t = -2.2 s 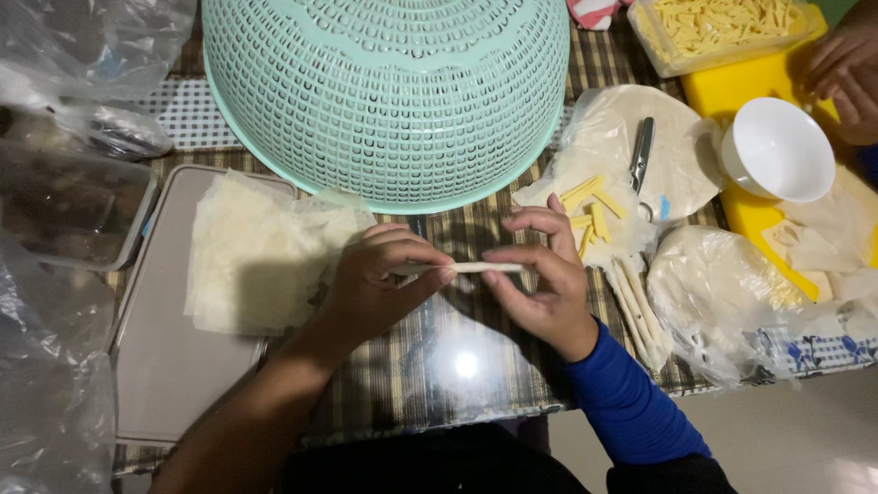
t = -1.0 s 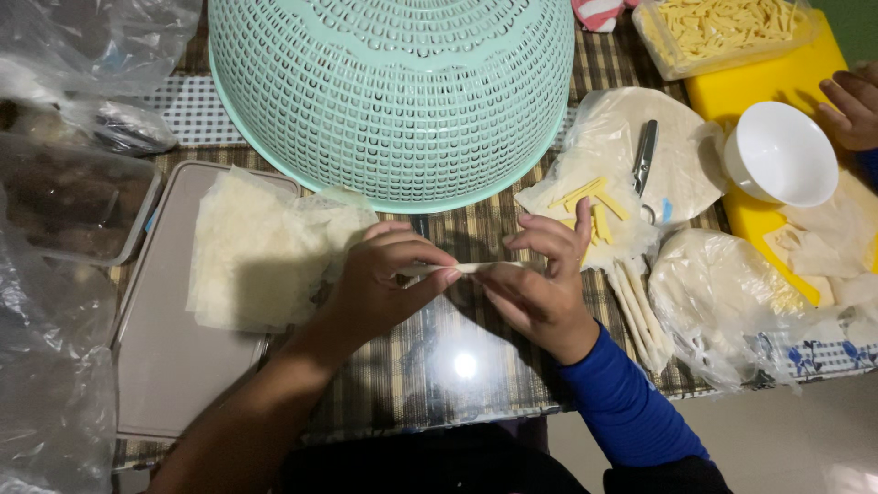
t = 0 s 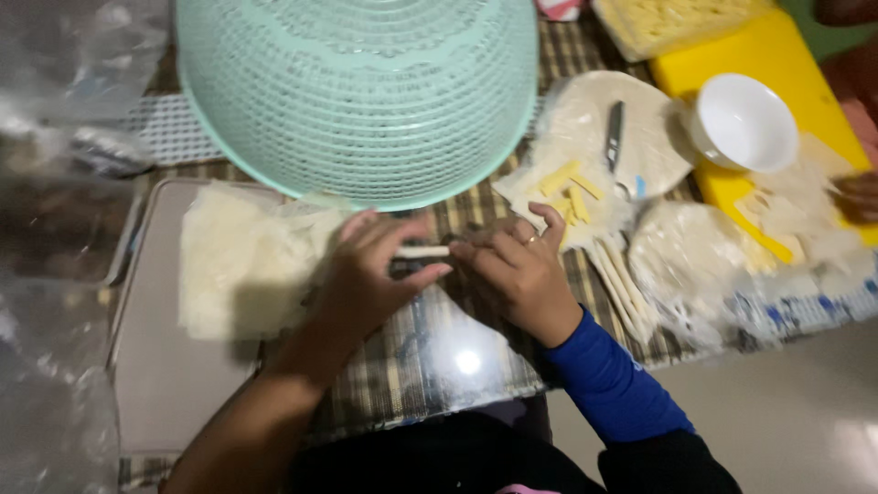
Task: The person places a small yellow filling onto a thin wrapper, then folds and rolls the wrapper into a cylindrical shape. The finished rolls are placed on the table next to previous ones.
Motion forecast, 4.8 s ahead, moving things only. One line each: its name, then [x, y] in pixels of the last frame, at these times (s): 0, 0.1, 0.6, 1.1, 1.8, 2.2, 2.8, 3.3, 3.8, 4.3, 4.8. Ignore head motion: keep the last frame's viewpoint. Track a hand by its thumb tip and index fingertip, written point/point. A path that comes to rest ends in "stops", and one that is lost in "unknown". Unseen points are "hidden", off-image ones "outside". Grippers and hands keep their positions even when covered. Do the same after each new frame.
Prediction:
thin rolled wrapper stick: [446, 251] [484, 250] [604, 288] [599, 285] [604, 290] stops
thin translucent wrapper piece: hidden hidden hidden hidden hidden hidden [213, 291] [339, 312] [427, 337] [427, 325] [427, 317]
left hand: [444, 274]/[429, 236] [442, 273]/[413, 207] [454, 278]/[437, 213] [446, 273]/[425, 206] [447, 271]/[423, 205] [379, 247]/[373, 236] [265, 318]/[243, 309] [296, 318]/[311, 312] [390, 343]/[373, 302] [435, 384]/[431, 348] [449, 382]/[439, 338]
right hand: [461, 266]/[456, 246] [499, 274]/[498, 255] [613, 298]/[620, 299] [607, 303]/[613, 295] [601, 313]/[614, 297] [545, 342]/[560, 310] [459, 379]/[460, 343] [453, 382]/[458, 311] [468, 326]/[476, 322] [474, 319]/[486, 301] [555, 241]/[575, 243]

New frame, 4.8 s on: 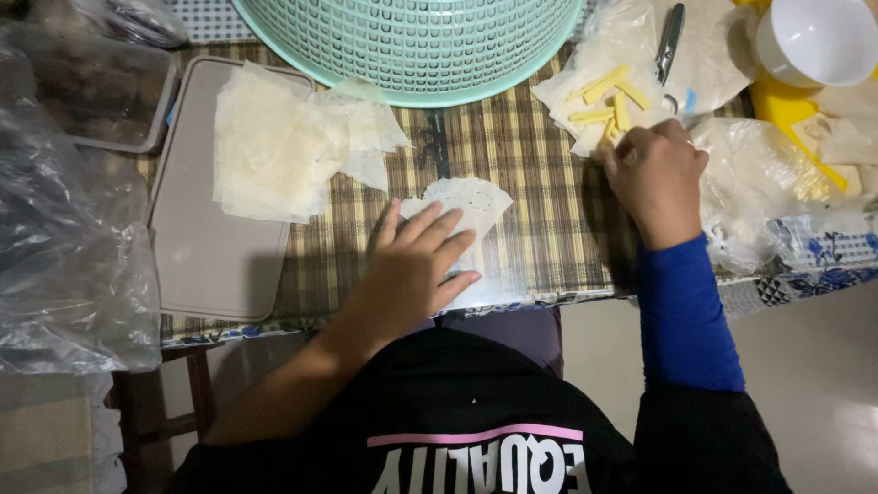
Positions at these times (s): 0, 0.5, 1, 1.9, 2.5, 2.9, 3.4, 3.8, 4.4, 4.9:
small yellow cheese strip: [609, 132] [608, 134] [454, 225] [456, 236] [459, 239] [461, 239] [456, 239] [454, 239] [451, 240] hidden
left hand: [477, 276]/[470, 235] [474, 276]/[464, 234] [420, 223]/[427, 199] [447, 262]/[448, 243] [447, 265]/[446, 241] [447, 264]/[447, 245] [441, 259]/[447, 243] [448, 257]/[444, 244] [450, 259]/[442, 243] [448, 248]/[440, 242]
right hand: [602, 152]/[623, 156] [616, 145]/[632, 146] [475, 234]/[477, 220] [472, 263]/[470, 236] [479, 259]/[478, 237] [483, 255]/[482, 238] [461, 270]/[470, 255] [461, 255]/[466, 243] stops

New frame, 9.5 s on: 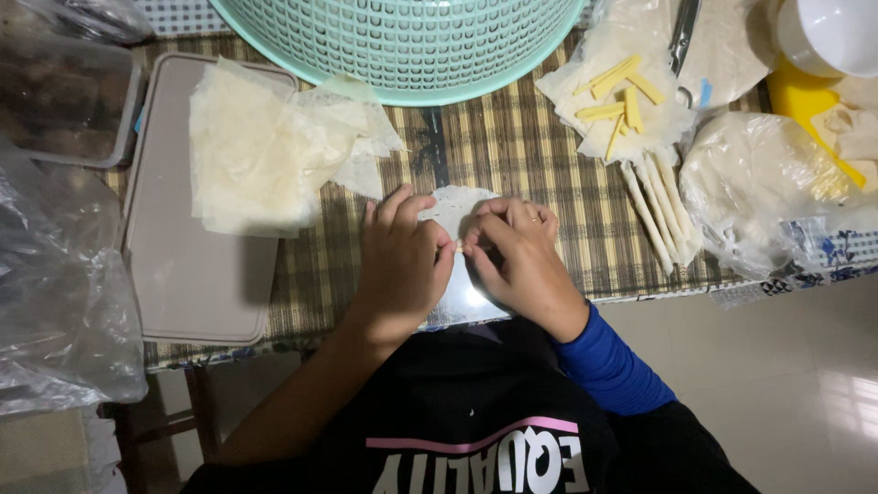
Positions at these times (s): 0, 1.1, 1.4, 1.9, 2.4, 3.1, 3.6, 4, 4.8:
left hand: [455, 246]/[440, 244] [461, 258]/[448, 259] [461, 250]/[446, 247] [462, 249]/[447, 244] [462, 245]/[444, 239] [462, 253]/[444, 254] [460, 254]/[446, 251] [459, 253]/[448, 247] [456, 255]/[451, 222]
right hand: [470, 253]/[474, 241] [469, 261]/[470, 247] [468, 256]/[469, 245] [469, 258]/[472, 244] [468, 253]/[469, 241] [467, 263]/[465, 249] [467, 256]/[465, 244] [466, 250]/[465, 238] [477, 281]/[467, 233]

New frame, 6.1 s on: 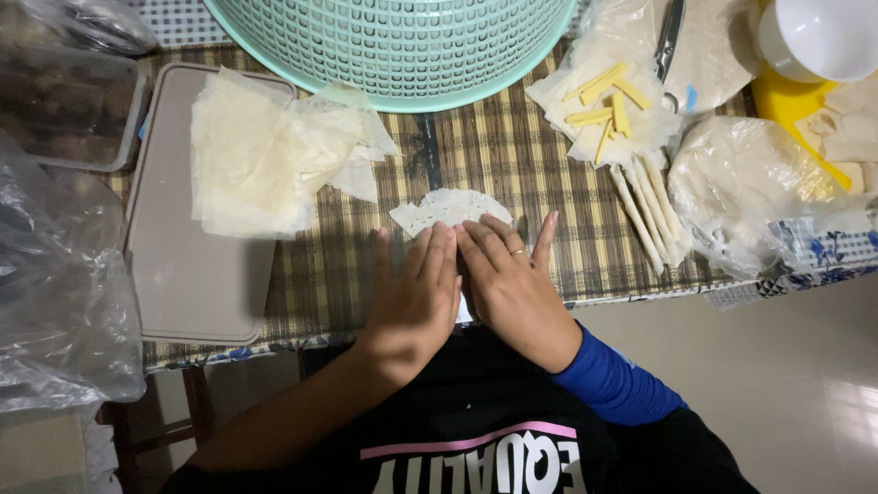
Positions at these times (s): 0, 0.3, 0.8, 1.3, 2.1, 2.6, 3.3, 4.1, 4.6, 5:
thin translucent wrapper piece: [454, 211] [452, 207] [447, 203] [451, 206] [446, 208] [448, 206] [430, 210] [439, 206] [444, 206] [448, 208]
left hand: [458, 280]/[450, 238] [460, 268]/[449, 223] [463, 249]/[449, 209] [469, 259]/[459, 213] [455, 251]/[452, 214] [465, 265]/[470, 214] [471, 273]/[456, 246] [464, 267]/[462, 219] [468, 270]/[469, 214] [460, 261]/[474, 217]
right hand: [472, 276]/[463, 226] [469, 268]/[464, 220] [465, 258]/[462, 209] [643, 228]/[680, 184] [786, 18]/[780, 60] [653, 89]/[570, 91] [475, 189]/[433, 192] [499, 225]/[475, 206] [525, 227]/[497, 208] [760, 52]/[782, 20]

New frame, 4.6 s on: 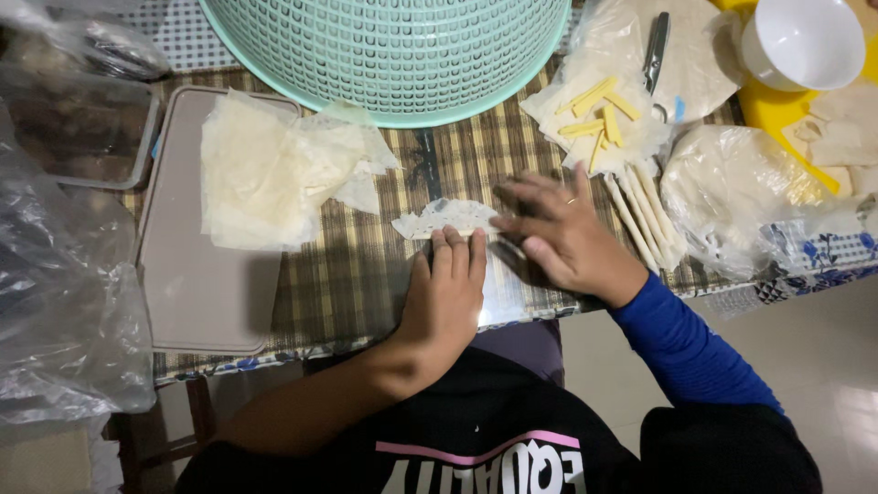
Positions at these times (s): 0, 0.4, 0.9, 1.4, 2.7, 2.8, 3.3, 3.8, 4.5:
thin translucent wrapper piece: [447, 221] [451, 222] [450, 226] [439, 223] [447, 223] [448, 224] [443, 223] [433, 224] [415, 225]
left hand: [471, 282]/[471, 228] [463, 274]/[476, 230] [462, 277]/[473, 234] [472, 285]/[467, 243] [471, 281]/[473, 231] [471, 282]/[471, 230] [469, 281]/[470, 231] [470, 285]/[461, 242] [470, 282]/[465, 232]
right hand: [526, 239]/[499, 221] [743, 71]/[762, 42] [794, 53]/[824, 20] [483, 246]/[464, 208] [522, 252]/[492, 222] [520, 240]/[493, 209] [503, 232]/[475, 200] [477, 221]/[445, 204] [426, 221]/[405, 225]

